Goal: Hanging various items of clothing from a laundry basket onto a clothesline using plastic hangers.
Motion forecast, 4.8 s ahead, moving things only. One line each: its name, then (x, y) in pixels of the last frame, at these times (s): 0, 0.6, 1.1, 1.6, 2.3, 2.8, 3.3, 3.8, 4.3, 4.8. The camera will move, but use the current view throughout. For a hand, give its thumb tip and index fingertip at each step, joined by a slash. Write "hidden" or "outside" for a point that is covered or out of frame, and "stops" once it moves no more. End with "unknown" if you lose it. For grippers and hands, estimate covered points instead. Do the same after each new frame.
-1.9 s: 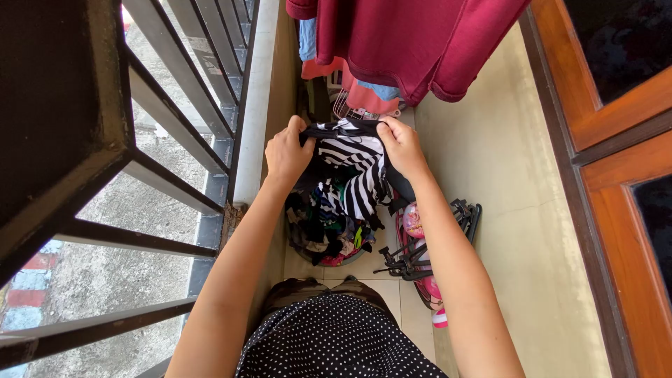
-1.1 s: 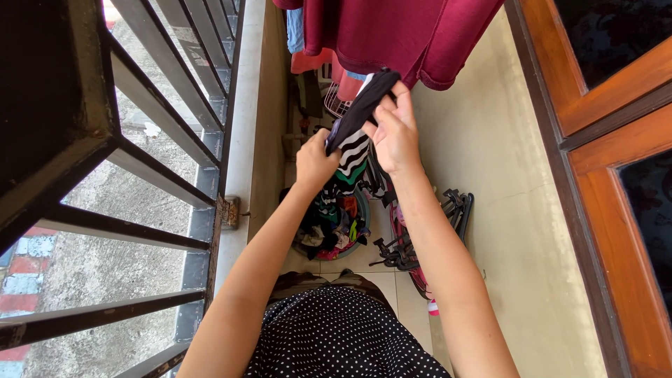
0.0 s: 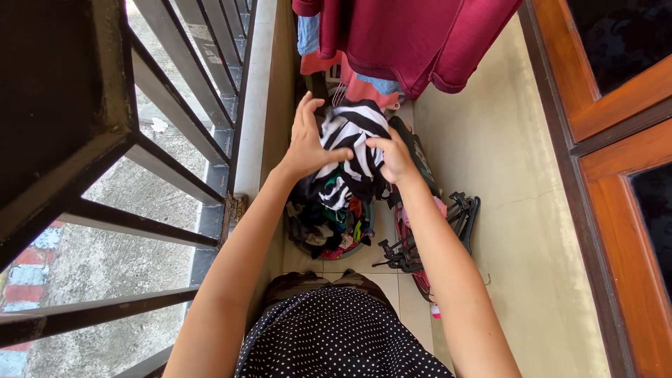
striped black, white, green and blue shirt: (352, 152) (345, 179) (332, 172) (333, 164) (342, 132) (359, 147) (363, 148) (335, 182) (337, 174) (354, 170)
left hand: (351, 150)/(320, 98) (335, 139)/(344, 139) (343, 134)/(353, 141) (299, 138)/(289, 152) (356, 149)/(348, 137) (353, 193)/(353, 188) (349, 155)/(342, 148) (320, 114)/(339, 120) (318, 124)/(318, 131) (343, 171)/(337, 151)
right hand: (369, 142)/(363, 120) (398, 135)/(396, 117) (339, 186)/(337, 176) (371, 137)/(366, 137) (381, 112)/(373, 110) (395, 92)/(391, 89) (389, 106)/(386, 97) (356, 158)/(362, 143) (369, 134)/(369, 138) (380, 107)/(373, 108)

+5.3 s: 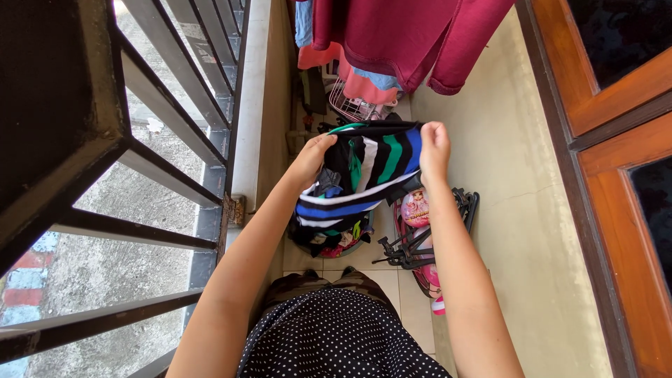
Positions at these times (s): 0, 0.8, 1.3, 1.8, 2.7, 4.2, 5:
striped black, white, green and blue shirt: (362, 176) (341, 172) (355, 176) (332, 161) (347, 162) (343, 194) (345, 184)
left hand: (334, 136)/(342, 140) (305, 115)/(313, 118) (366, 165)/(347, 141) (324, 109)/(332, 111) (321, 128)/(320, 108) (336, 138)/(346, 139) (334, 173)/(334, 151)
right hand: (427, 123)/(423, 126) (360, 143)/(369, 147) (386, 106)/(377, 115) (387, 129)/(389, 130) (386, 139)/(413, 108) (367, 173)/(379, 162) (369, 141)/(357, 141)

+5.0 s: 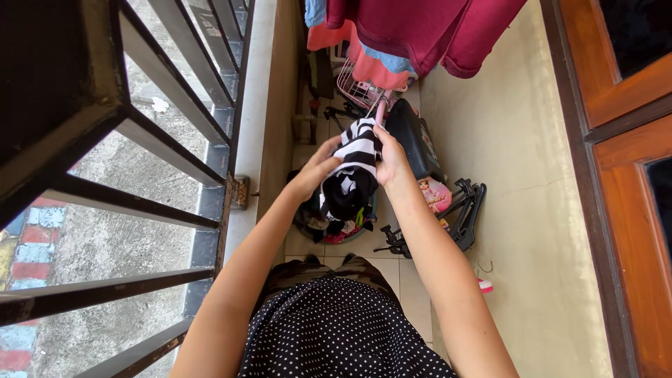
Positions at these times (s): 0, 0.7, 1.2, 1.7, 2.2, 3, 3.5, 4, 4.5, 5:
striped black, white, green and blue shirt: (351, 170) (355, 164) (338, 192) (344, 170) (360, 162) (344, 190) (339, 188) (362, 177) (371, 175) (379, 181)
left hand: (339, 158)/(339, 135) (335, 143)/(336, 151) (352, 130)/(355, 142) (338, 146)/(328, 135) (312, 153)/(316, 143) (326, 145)/(331, 152) (342, 155)/(343, 162) (358, 161)/(366, 158) (371, 167)/(378, 165) (379, 176)/(386, 174)
right hand: (376, 125)/(363, 125) (383, 132)/(377, 129) (350, 162)/(365, 138) (401, 125)/(399, 118) (437, 110)/(430, 95) (393, 181)/(393, 168) (405, 188)/(403, 182) (413, 194)/(413, 191) (416, 215)/(416, 212) (416, 221)/(419, 226)

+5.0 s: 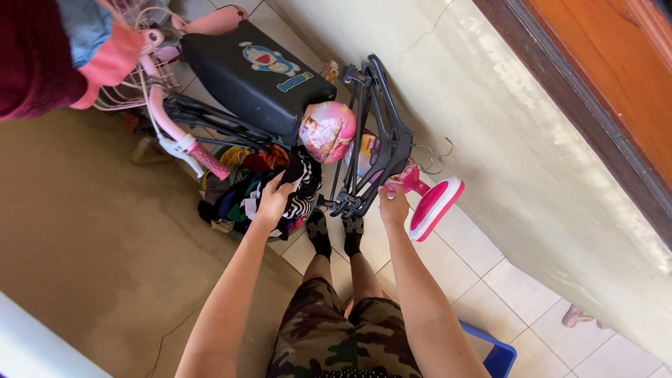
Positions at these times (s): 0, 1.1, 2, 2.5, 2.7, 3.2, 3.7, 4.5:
striped black, white, green and blue shirt: (296, 189) (297, 187) (258, 216) (206, 251) (178, 265) (120, 307) (117, 321) (82, 356)
black plastic hanger with metal hook: (391, 145) (401, 146) (369, 133) (318, 143) (293, 153) (190, 187) (100, 205) outside
left hand: (290, 185)/(298, 171) (291, 194)/(297, 178) (238, 215)/(241, 193) (174, 247)/(177, 210) (133, 261)/(137, 222) (46, 300)/(55, 254) (19, 305)/(27, 250) outside
right hand: (380, 186)/(388, 185) (384, 187)/(394, 185) (384, 188)/(392, 174) (353, 185)/(360, 180) (333, 183)/(340, 175) (232, 200)/(245, 180) (112, 192)/(138, 157) outside

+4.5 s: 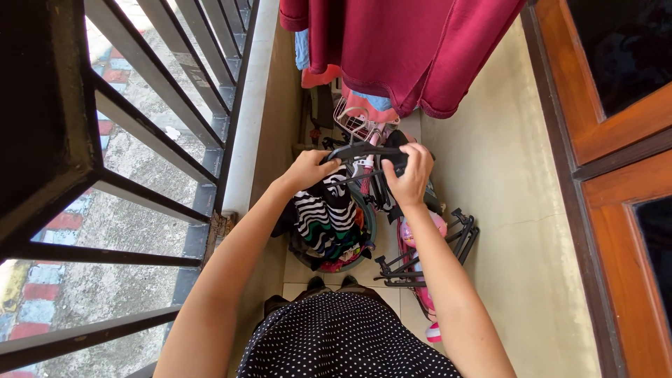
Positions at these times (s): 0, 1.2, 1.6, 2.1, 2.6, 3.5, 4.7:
striped black, white, green and blue shirt: (323, 215) (319, 208) (325, 195) (334, 180) (322, 181) (336, 187) (339, 178)
black plastic hanger with metal hook: (363, 153) (325, 143) (322, 142) (339, 125) (325, 123) (347, 111) (342, 105)
left hand: (339, 163)/(336, 161) (303, 147)/(297, 153) (298, 148)/(290, 154) (318, 140)/(309, 138) (298, 135)/(295, 138) (271, 142)/(259, 127) (284, 122)/(264, 121)
right hand: (385, 158)/(402, 148) (371, 170)/(368, 157) (390, 145)/(387, 136) (396, 117)/(394, 105) (371, 119)/(373, 102) (411, 121)/(412, 119) (434, 119)/(426, 114)

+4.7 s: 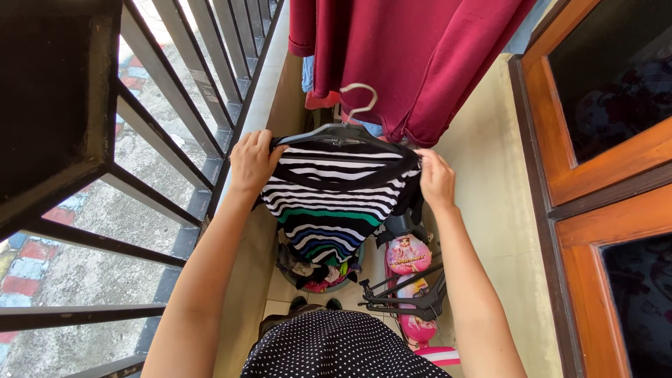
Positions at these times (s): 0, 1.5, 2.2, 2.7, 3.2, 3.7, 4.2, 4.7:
striped black, white, green and blue shirt: (334, 202) (354, 174) (373, 149) (391, 112) (419, 39) outside outside outside
black plastic hanger with metal hook: (342, 134) (380, 45) outside outside outside outside outside outside
left hand: (287, 146)/(269, 143) (318, 73)/(305, 33) (342, 44)/outside outside outside outside outside outside
right hand: (425, 154)/(418, 150) (460, 97)/(461, 98) (505, 50)/(505, 54) outside/(550, 5) outside outside outside outside

